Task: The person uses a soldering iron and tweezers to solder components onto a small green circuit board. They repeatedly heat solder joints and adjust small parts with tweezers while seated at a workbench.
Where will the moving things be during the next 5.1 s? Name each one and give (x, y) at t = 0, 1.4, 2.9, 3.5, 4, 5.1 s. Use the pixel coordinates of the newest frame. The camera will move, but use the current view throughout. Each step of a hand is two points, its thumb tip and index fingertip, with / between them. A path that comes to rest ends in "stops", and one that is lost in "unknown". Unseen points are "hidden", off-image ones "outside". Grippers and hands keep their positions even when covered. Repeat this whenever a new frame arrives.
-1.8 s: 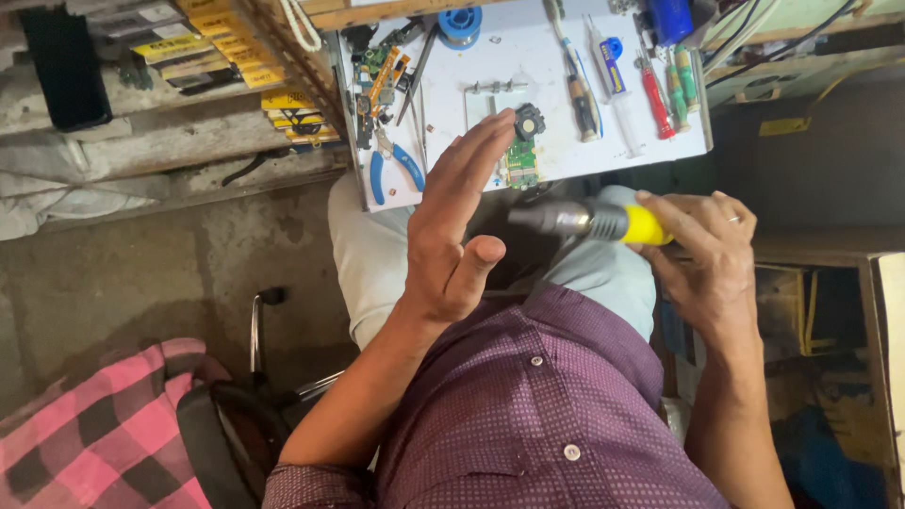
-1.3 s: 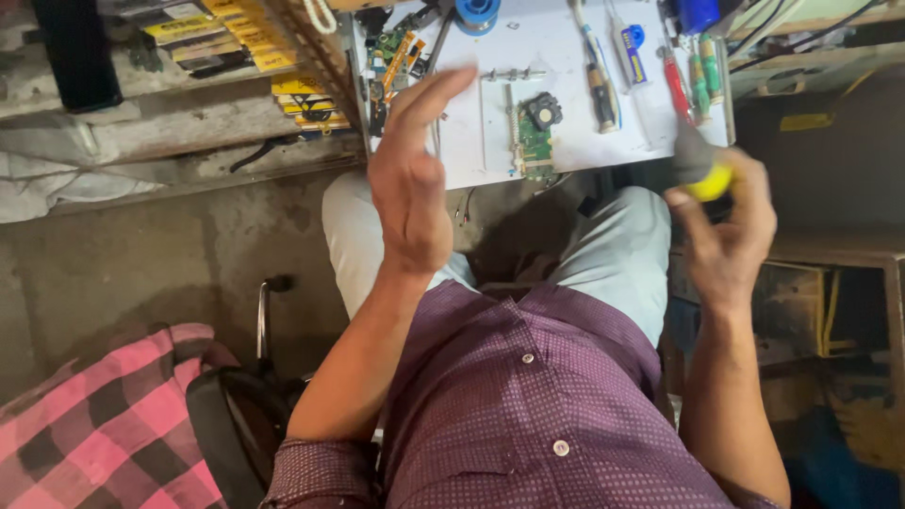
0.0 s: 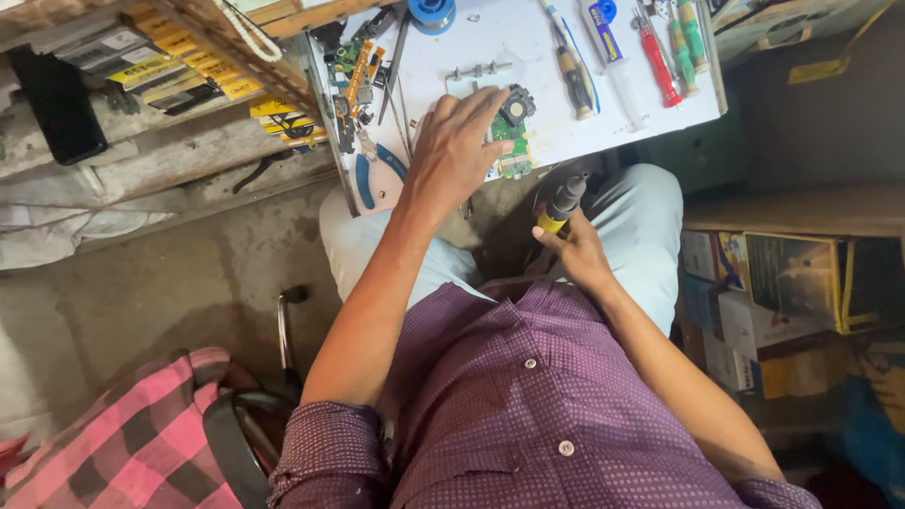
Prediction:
yellow and black hot air gun: (559, 208) (542, 212) (540, 207) (538, 198) (529, 194) (523, 192)
metal tweezers: (400, 119) (400, 119) (392, 94) (493, 262) (460, 245) (437, 182)
left hand: (506, 148)/(501, 90) (510, 157)/(502, 90) (404, 123)/(393, 128) (482, 271)/(480, 257) (444, 231)/(451, 226) (453, 185)/(436, 170)
right hand: (535, 230)/(543, 207) (526, 232)/(534, 208) (515, 220)/(524, 199) (516, 203)/(526, 187) (509, 201)/(520, 188) (507, 204)/(519, 174)

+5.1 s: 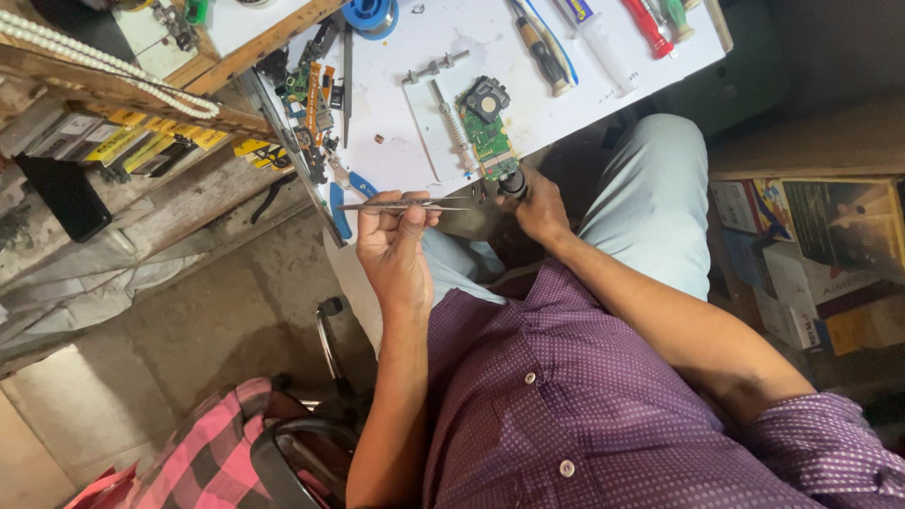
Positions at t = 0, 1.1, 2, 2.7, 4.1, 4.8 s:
metal tweezers: (404, 205) (418, 190) (420, 182) stops
left hand: (417, 210)/(398, 196) (443, 192)/(419, 180) (448, 184)/(425, 170) stops
right hand: (499, 200)/(506, 165) (498, 205)/(503, 181) stops

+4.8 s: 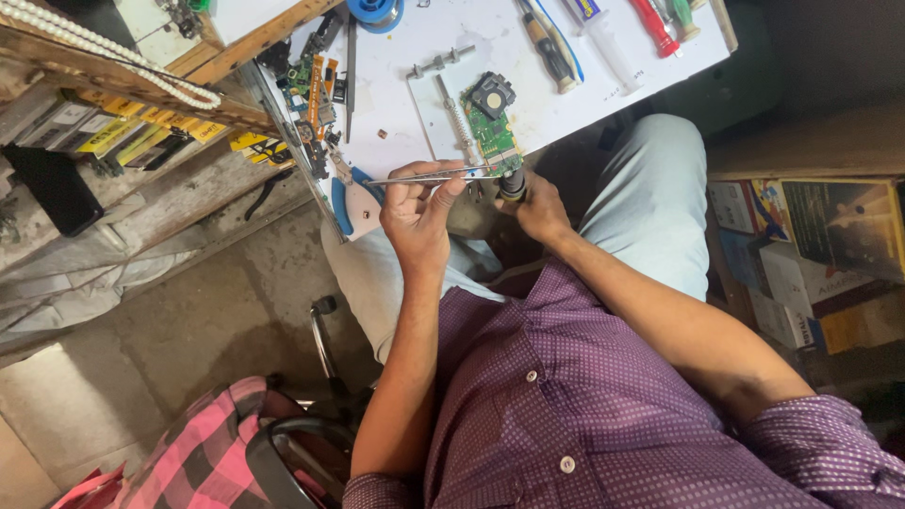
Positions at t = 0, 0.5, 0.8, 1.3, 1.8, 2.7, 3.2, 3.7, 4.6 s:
yellow and black hot air gun: (512, 184) (513, 183) (512, 184) (491, 218) (484, 223) (467, 244) (482, 247) (488, 242) (531, 199)
metal tweezers: (428, 177) (429, 178) (427, 178) (451, 200) (445, 207) (342, 227) (372, 218) (395, 211) (358, 207)
left hand: (459, 181)/(435, 166) (460, 181)/(437, 166) (459, 180)/(436, 164) (480, 204)/(457, 188) (473, 208)/(450, 192) (383, 216)/(345, 210) (411, 214)/(376, 202) (429, 207)/(404, 196) (380, 205)/(355, 193)
right hand: (499, 204)/(504, 179) (500, 202)/(507, 179) (498, 203)/(504, 175) (505, 223)/(496, 198) (503, 229)/(491, 200) (488, 268)/(475, 233) (505, 260)/(495, 233) (504, 252)/(497, 226) (512, 222)/(537, 194)

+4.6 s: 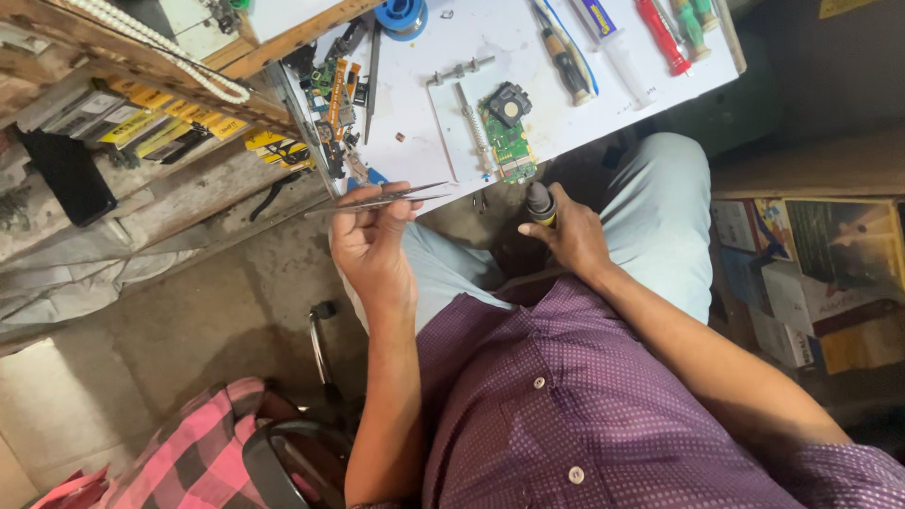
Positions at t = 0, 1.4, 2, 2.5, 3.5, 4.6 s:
yellow and black hot air gun: (542, 206) (530, 194) (533, 191) (527, 190) stops
metal tweezers: (379, 202) (429, 162) stops
left hand: (401, 201)/(377, 189) (456, 166)/(433, 149) stops
right hand: (523, 228)/(548, 203) (516, 208)/(524, 189) (519, 207)/(526, 181) (514, 208)/(522, 193) (508, 204)/(513, 185) (507, 207)/(514, 187)

